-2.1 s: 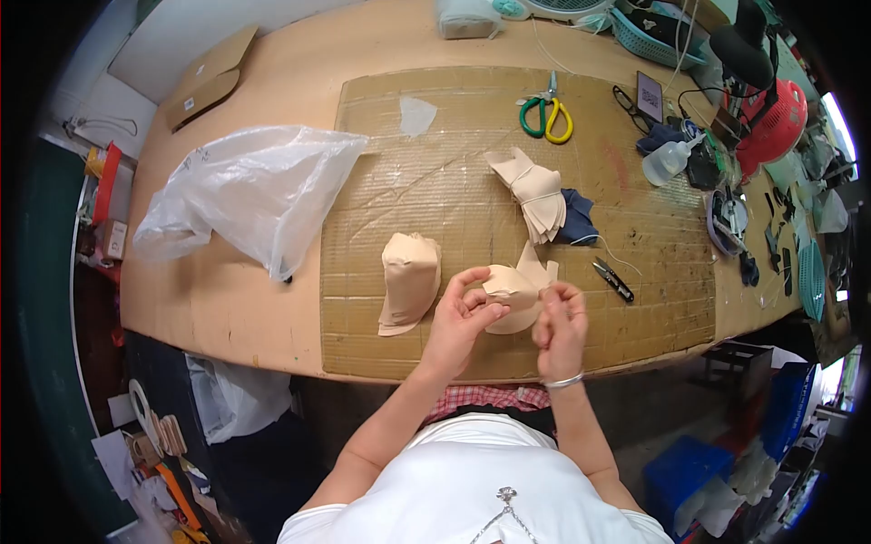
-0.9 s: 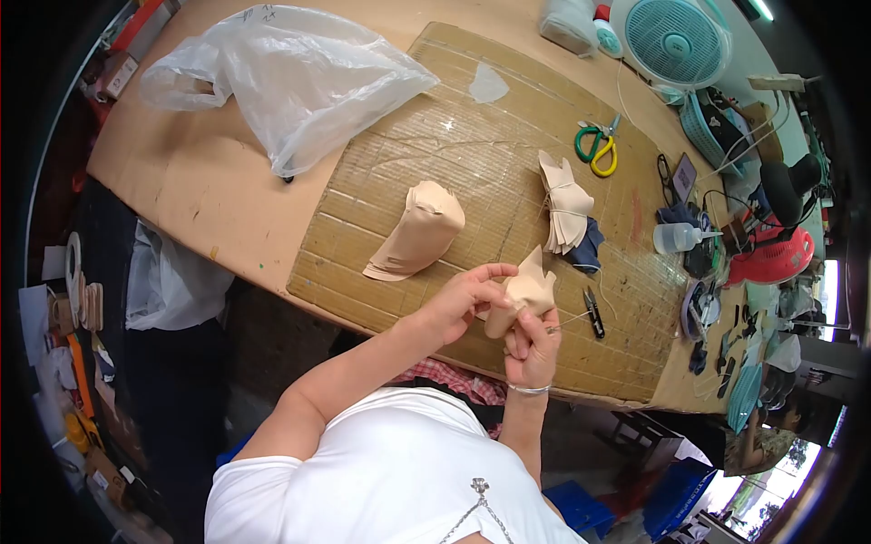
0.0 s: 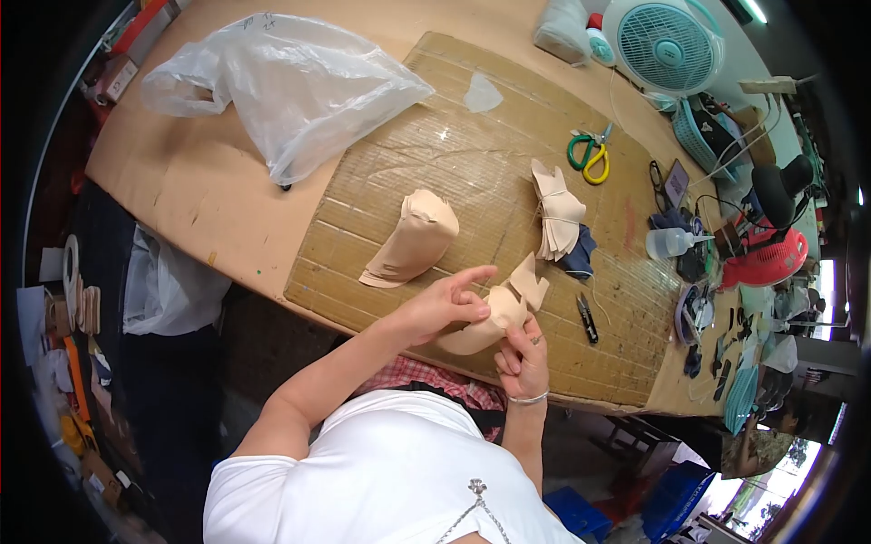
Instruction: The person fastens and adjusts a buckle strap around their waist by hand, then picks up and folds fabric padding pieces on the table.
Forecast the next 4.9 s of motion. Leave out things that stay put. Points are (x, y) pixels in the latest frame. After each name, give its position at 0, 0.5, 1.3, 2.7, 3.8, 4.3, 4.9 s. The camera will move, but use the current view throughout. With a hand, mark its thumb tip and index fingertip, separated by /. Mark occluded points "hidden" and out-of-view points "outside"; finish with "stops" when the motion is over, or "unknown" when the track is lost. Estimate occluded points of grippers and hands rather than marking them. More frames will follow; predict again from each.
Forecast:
beige fabric piece: (495, 314) (437, 236) (420, 236) stops
beige fabric piece: (528, 283) (528, 283) (517, 294) (510, 305) (516, 343) (524, 303) (510, 313)
left hand: (488, 312)/(495, 275) (416, 246)/(426, 227) (502, 295)/(511, 279) (515, 288)/(515, 280) (520, 279)/(525, 266) (512, 325)/(531, 276) (518, 324)/(527, 313)
right hand: (514, 327)/(516, 311) (469, 231)/(465, 227) (535, 301)/(546, 301) (529, 297)/(535, 296) (536, 343)/(549, 341) (547, 316)/(557, 319) (546, 307)/(555, 303)

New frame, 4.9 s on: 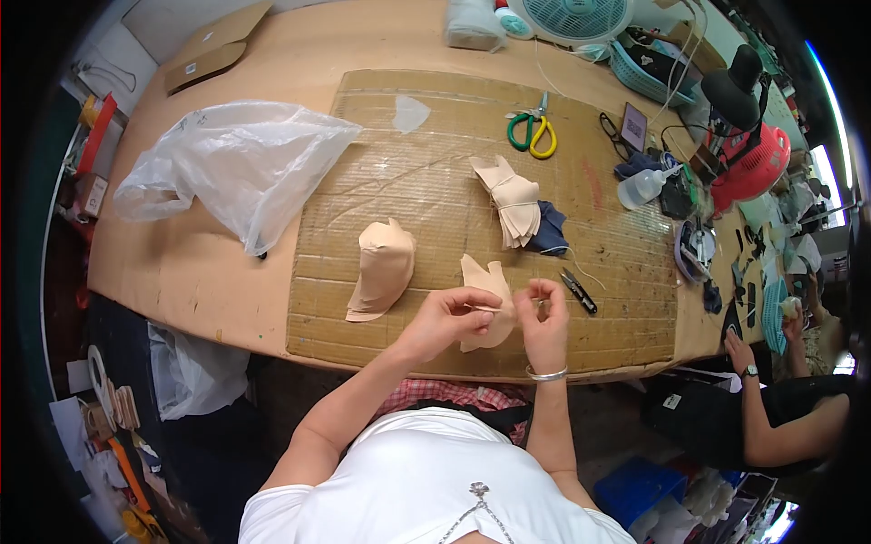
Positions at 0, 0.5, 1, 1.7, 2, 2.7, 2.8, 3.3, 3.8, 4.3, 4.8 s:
beige fabric piece: (487, 310) (488, 306) (487, 307) (483, 305) (483, 304) (482, 300) (480, 299) (481, 294) (480, 290) (476, 278) (475, 275)
left hand: (491, 320)/(500, 307) (480, 305)/(487, 294) (480, 308)/(485, 297) (478, 308)/(480, 293) (480, 310)/(481, 290) (479, 306)/(479, 287) (478, 306)/(478, 287) (478, 300)/(476, 281) (472, 293)/(472, 279) (477, 293)/(463, 265) (474, 290)/(462, 260)
right hand: (517, 295)/(526, 288) (513, 313)/(517, 308) (509, 315)/(514, 309) (501, 313)/(507, 309) (502, 315)/(507, 311) (500, 313)/(512, 312) (498, 313)/(511, 312) (496, 307)/(503, 309) (494, 303)/(502, 308) (489, 300)/(495, 303) (483, 298)/(485, 304)

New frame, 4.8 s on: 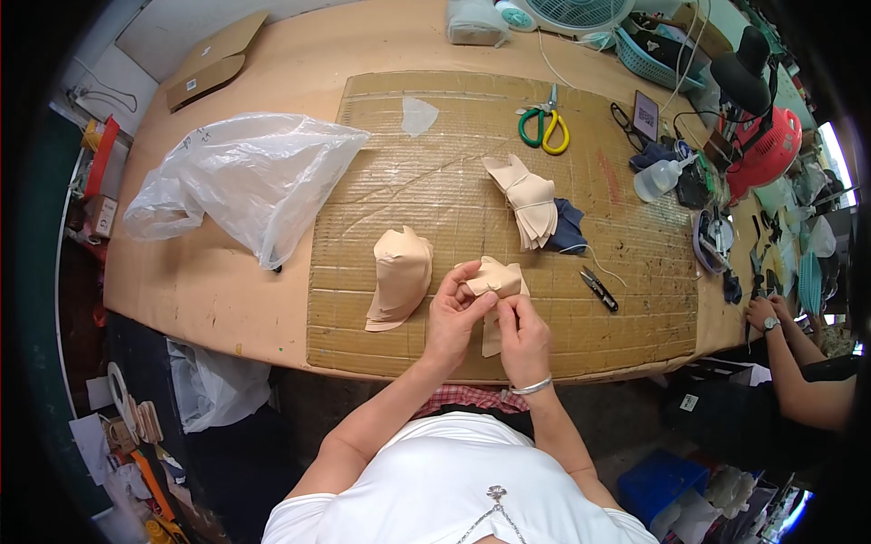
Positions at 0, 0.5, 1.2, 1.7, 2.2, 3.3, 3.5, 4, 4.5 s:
beige fabric piece: (494, 280) (490, 272) (507, 293) (504, 296) (502, 299) (504, 309) (507, 314) (406, 265) (403, 272)
left hand: (494, 296)/(480, 265) (489, 286)/(473, 267) (496, 310)/(486, 274) (487, 316)/(487, 271) (475, 305)/(480, 275) (489, 327)/(489, 292) (484, 336)/(487, 300) (393, 289)/(390, 259) (376, 273)/(361, 245)
right hand: (503, 304)/(505, 309) (498, 293)/(488, 304) (518, 306)/(521, 307) (518, 310)/(521, 309) (515, 312)/(517, 312) (497, 331)/(502, 307) (494, 340)/(499, 311) (423, 260)/(424, 265) (513, 277)/(518, 267)

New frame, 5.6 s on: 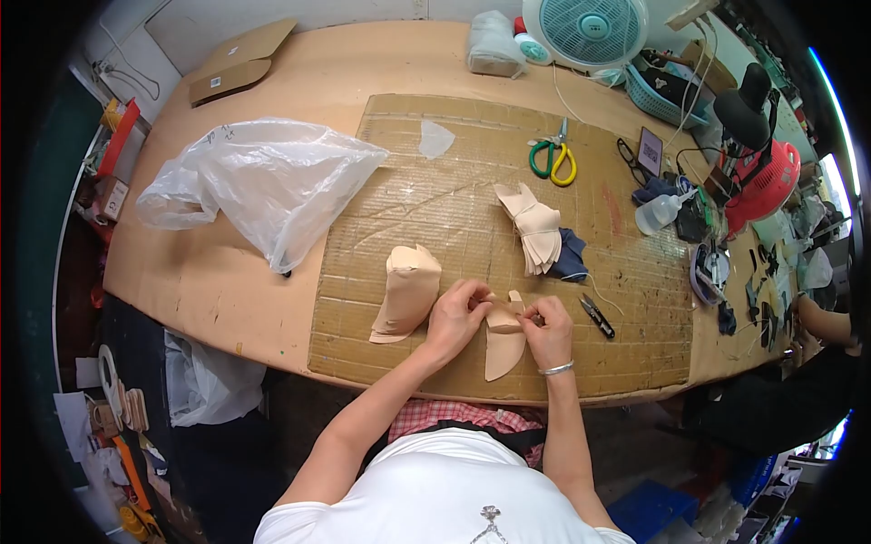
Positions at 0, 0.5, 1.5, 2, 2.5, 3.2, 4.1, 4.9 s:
beige fabric piece: (505, 329) (514, 329) (508, 329) (491, 316) (489, 322) stops
left hand: (489, 305)/(486, 292) (498, 345)/(502, 314) (488, 355)/(500, 328) (494, 334)/(495, 319) (489, 334)/(494, 314) (485, 344)/(492, 317) (485, 339)/(487, 316) (479, 334)/(482, 311)
right hand: (522, 317)/(531, 314) (531, 346)/(539, 339) (515, 331)/(524, 328) (552, 328)/(545, 324) (521, 351)/(520, 341) (512, 349)/(514, 343) (506, 344)/(509, 341) (515, 341)/(518, 337)

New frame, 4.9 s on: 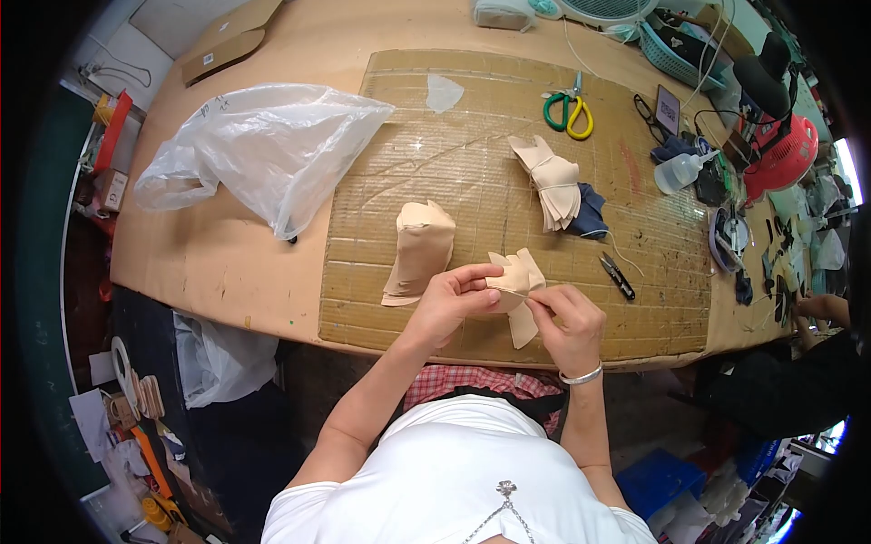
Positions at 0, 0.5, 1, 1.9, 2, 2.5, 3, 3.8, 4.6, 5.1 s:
beige fabric piece: (510, 283) (510, 282) (510, 282) (509, 281) (509, 281) (509, 282) (511, 276) (503, 266) (509, 283) (513, 284)
right hand: (536, 302)/(540, 297) (527, 301)/(530, 296) (532, 300)/(535, 294) (535, 303)/(538, 297) (534, 303)/(537, 298) (528, 303)/(531, 300) (522, 302)/(524, 299) (508, 297)/(510, 296) (539, 287)/(537, 283) (515, 304)/(517, 286)

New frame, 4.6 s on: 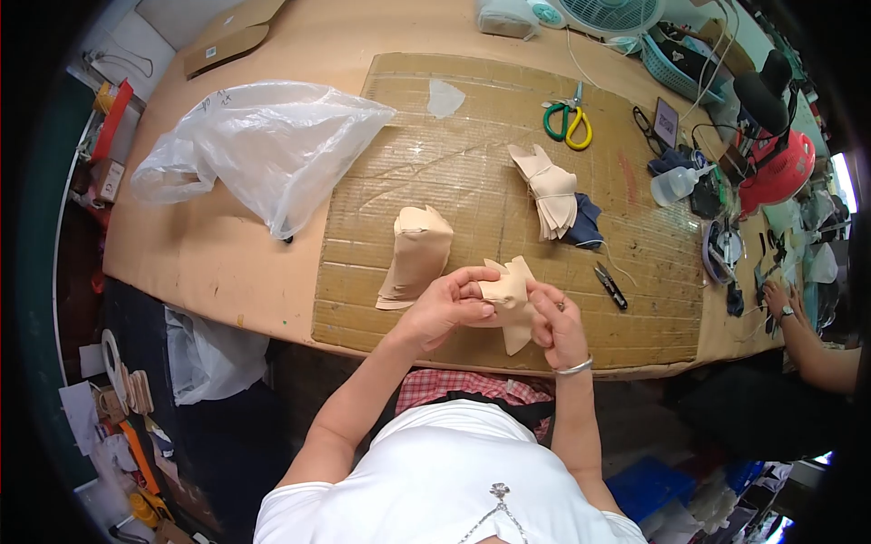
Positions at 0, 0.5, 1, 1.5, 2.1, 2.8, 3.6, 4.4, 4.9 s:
beige fabric piece: (505, 290) (511, 290) (512, 294) (501, 302) (504, 295) (508, 294) (510, 306) (462, 271) (417, 249)
left hand: (490, 309)/(494, 275) (496, 309)/(496, 274) (492, 310)/(495, 275) (482, 309)/(494, 281) (487, 308)/(490, 275) (471, 287)/(474, 265) (478, 293)/(485, 278) (439, 298)/(446, 283) (393, 239)/(388, 218)
right hand: (534, 295)/(533, 291) (510, 311)/(512, 294) (497, 314)/(508, 285) (503, 316)/(510, 286) (504, 313)/(511, 289) (500, 314)/(511, 292) (515, 321)/(521, 293) (478, 281)/(476, 274) (508, 247)/(511, 239)

